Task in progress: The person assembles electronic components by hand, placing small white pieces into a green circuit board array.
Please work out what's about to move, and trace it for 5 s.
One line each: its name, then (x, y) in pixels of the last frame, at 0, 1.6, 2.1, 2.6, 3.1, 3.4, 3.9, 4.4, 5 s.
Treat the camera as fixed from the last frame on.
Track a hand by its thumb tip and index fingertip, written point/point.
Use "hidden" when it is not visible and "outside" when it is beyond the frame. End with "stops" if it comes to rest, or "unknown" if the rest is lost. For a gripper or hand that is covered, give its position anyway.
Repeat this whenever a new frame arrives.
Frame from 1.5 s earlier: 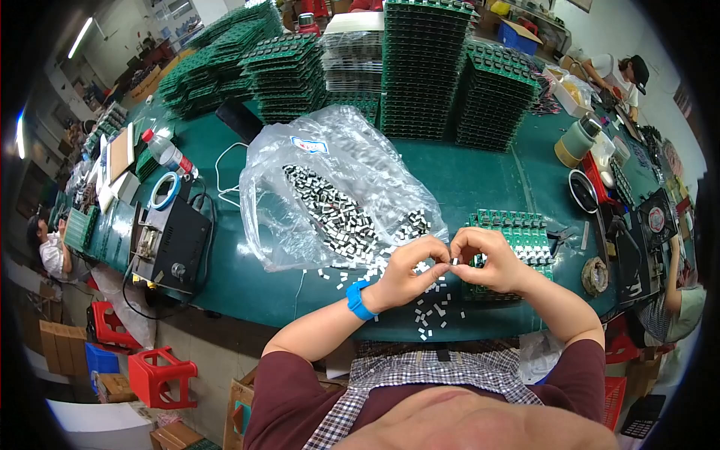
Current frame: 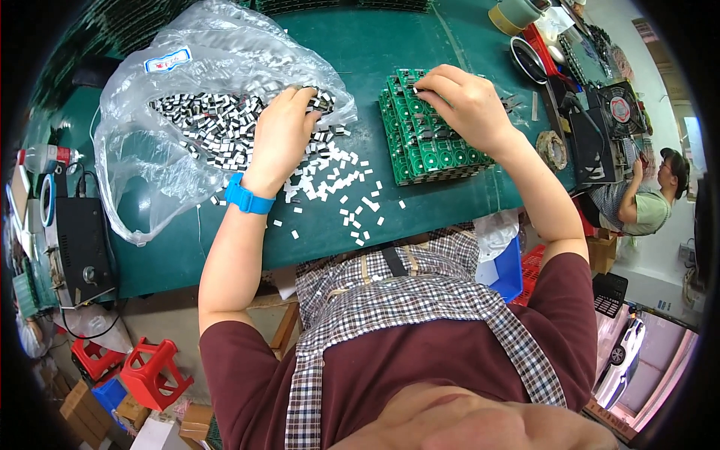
small black-and-white foam pad: hidden (357, 114) (361, 129) (364, 139) (364, 122) (335, 129) (370, 137) (385, 142) (431, 90)
left hand: (315, 114)/(314, 96) (355, 136)/(358, 105) (358, 130)/(357, 96) (356, 138)/(354, 115) (354, 128)/(347, 121) (325, 130)/(320, 130) (361, 142)/(356, 130) (371, 148)/(369, 144) (310, 119)/(312, 107)
right hand: (426, 93)/(424, 85) (369, 145)/(354, 122) (366, 132)/(362, 116) (367, 146)/(368, 131) (373, 127)/(372, 114) (341, 143)/(341, 122) (374, 149)/(374, 131) (393, 149)/(392, 136) (440, 94)/(437, 86)

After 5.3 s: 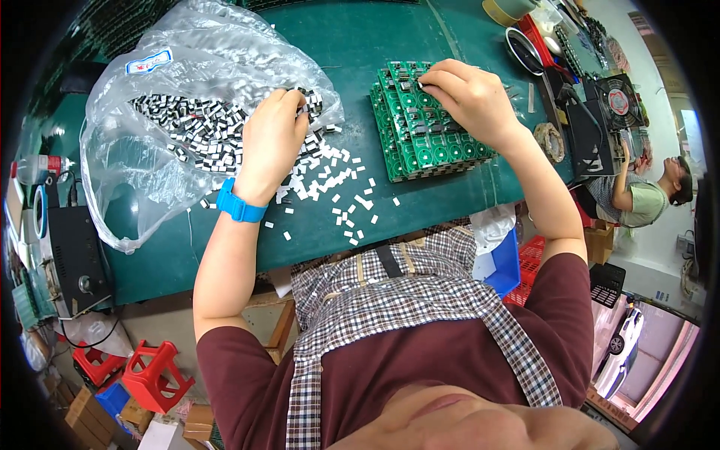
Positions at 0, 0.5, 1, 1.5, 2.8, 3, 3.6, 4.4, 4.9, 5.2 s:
small black-and-white foam pad: hidden (347, 112) (363, 102) (363, 122) (376, 141) (371, 134) (374, 138) (438, 85) (437, 90) hidden
left hand: (302, 114)/(300, 104) (342, 112)/(346, 109) (353, 122)/(347, 110) (353, 127)/(347, 122) (364, 148)/(361, 137) (362, 139)/(364, 124) (360, 142)/(362, 133) (319, 135)/(317, 119) (324, 128)/(319, 122) (302, 117)/(309, 104)
right hand: (432, 88)/(429, 80) (361, 122)/(347, 99) (370, 110)/(366, 91) (367, 131)/(363, 116) (375, 153)/(374, 134) (377, 142)/(381, 126) (377, 147)/(381, 128) (448, 89)/(446, 79) (446, 94)/(447, 88) (457, 114)/(459, 105)

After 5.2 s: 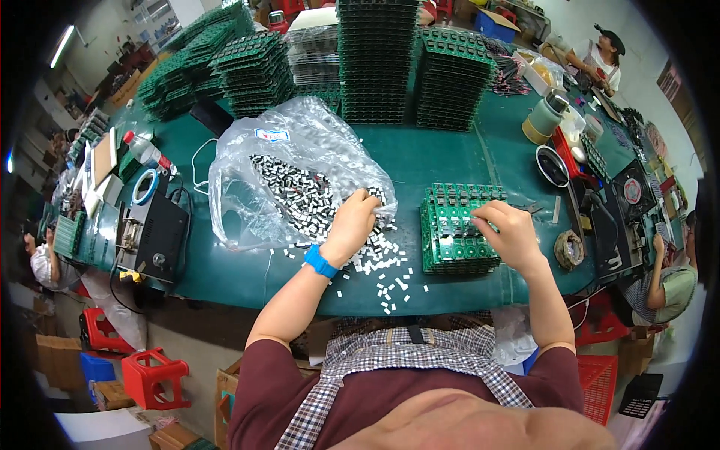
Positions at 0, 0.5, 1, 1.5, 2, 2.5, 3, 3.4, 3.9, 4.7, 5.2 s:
small black-and-white foam pad: hidden hidden (435, 260) (440, 263) (453, 265) (463, 271) (458, 280) (454, 276) (443, 277) (452, 273) (453, 270)
left hand: (371, 213)/(378, 205) (379, 213)/(385, 205) (434, 258)/(428, 244) (439, 263)/(434, 251) (447, 263)/(446, 252) (453, 274)/(455, 269) (455, 281)/(448, 277) (450, 277)/(449, 268) (436, 274)/(433, 271) (444, 275)/(441, 272) (443, 270)/(443, 263)
right hand: (477, 222)/(479, 215) (466, 240)/(466, 222) (437, 270)/(439, 257) (443, 270)/(445, 261) (455, 269)/(459, 261) (460, 279)/(466, 267) (455, 289)/(461, 274) (453, 283)/(461, 271) (450, 286)/(457, 272) (452, 281)/(458, 265) (454, 277)/(462, 266)

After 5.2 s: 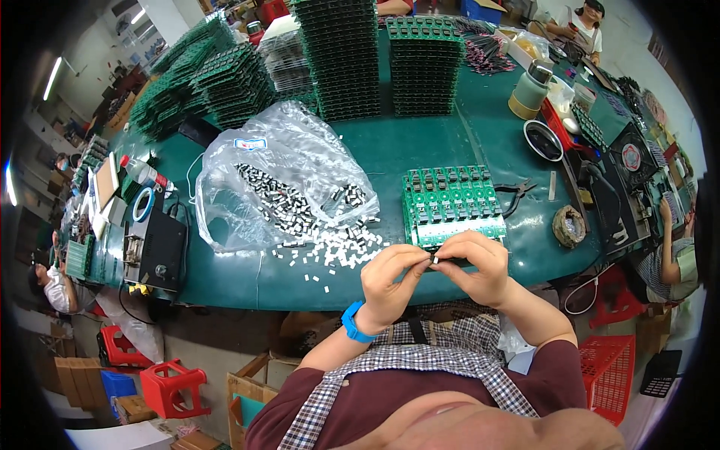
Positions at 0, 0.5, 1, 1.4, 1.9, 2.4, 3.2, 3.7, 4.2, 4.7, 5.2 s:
small black-and-white foam pad: (434, 260) (450, 240) (475, 182) (458, 181) (456, 182) hidden hidden hidden hidden hidden hidden
small black-and-white foam pad: hidden hidden hidden hidden (337, 212) (327, 231) (426, 249) (431, 261) (447, 276) (437, 263) (472, 179)
left hand: (425, 261)/(422, 254) (395, 263)/(394, 261) (336, 235)/(332, 233) (327, 234)/(324, 214) (338, 214)/(329, 206) (335, 229)/(329, 228) (412, 252)/(415, 244) (424, 265)/(420, 260) (438, 280)/(436, 271) (428, 269)/(427, 259) (353, 240)/(350, 226)
right hand: (435, 267)/(442, 255) (451, 246)/(453, 236) (480, 186)/(478, 177) (465, 183)/(462, 177) (468, 186)/(461, 180) (479, 190)/(475, 184) (428, 255)/(430, 241) (431, 269)/(432, 253) (442, 284)/(443, 273) (440, 269)/(442, 257) (477, 182)/(477, 173)

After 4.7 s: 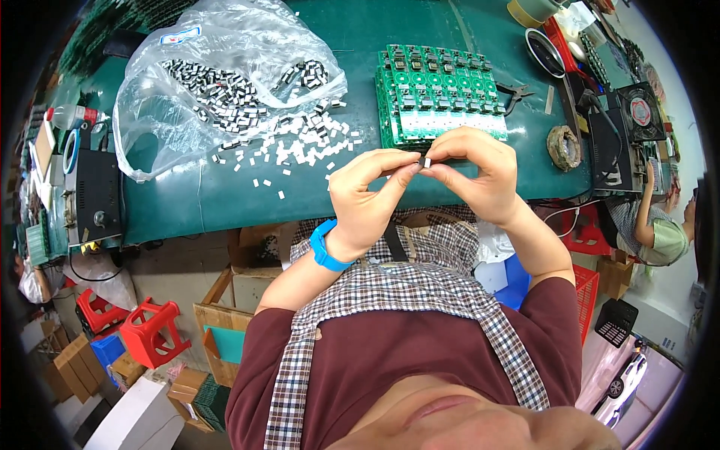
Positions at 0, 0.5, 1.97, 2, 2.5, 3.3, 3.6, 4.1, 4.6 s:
small black-and-white foam pad: (425, 162) (467, 67) hidden hidden hidden hidden hidden hidden hidden
small black-and-white foam pad: hidden hidden (397, 153) (398, 153) (414, 161) (430, 179) (423, 172) (474, 70) hidden
left hand: (411, 168)/(412, 155) (312, 131)/(307, 113) (393, 164)/(388, 155) (395, 164)/(391, 156) (402, 166)/(397, 157) (422, 186)/(422, 172) (411, 174)/(411, 165) (315, 136)/(313, 124) (298, 133)/(299, 125)
right hand: (428, 170)/(433, 155) (473, 72)/(473, 62) (408, 164)/(395, 139) (409, 165)/(398, 140) (420, 167)/(422, 153) (431, 186)/(433, 171) (428, 180)/(430, 164) (481, 73)/(479, 63) (467, 79)/(468, 73)

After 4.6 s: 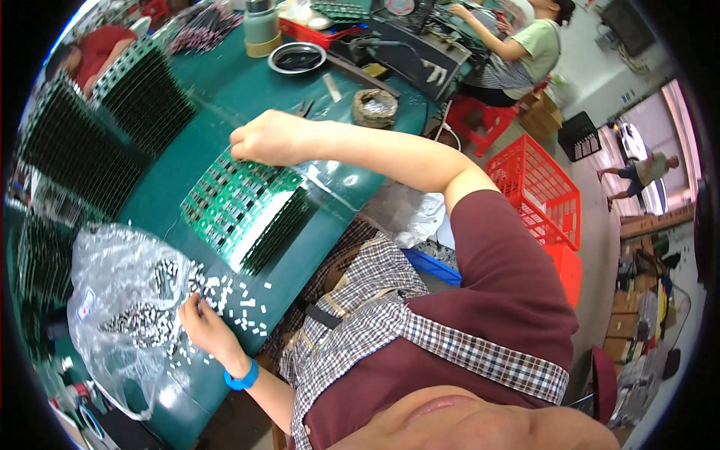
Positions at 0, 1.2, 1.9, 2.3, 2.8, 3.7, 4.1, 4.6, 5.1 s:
small black-and-white foam pad: hidden hidden (235, 310) (273, 289) (285, 273) (258, 138) (257, 142) hidden hidden
small black-and-white foam pad: hidden hidden hidden hidden hidden hidden hidden (245, 281) (269, 272)
left hand: (201, 303)/(196, 297) (206, 262)/(193, 255) (237, 313)/(229, 317) (272, 298)/(264, 298) (281, 282)/(272, 280) (188, 302)/(180, 299) (186, 306)/(180, 303) (242, 288)/(216, 274) (267, 277)/(256, 278)
right hand: (252, 159)/(249, 154) (220, 281)/(221, 268) (243, 319)/(231, 305) (280, 292)/(270, 282) (290, 274)/(281, 265) (264, 134)/(257, 129) (263, 137)/(256, 132) (267, 289)/(243, 271) (275, 277)/(267, 264)

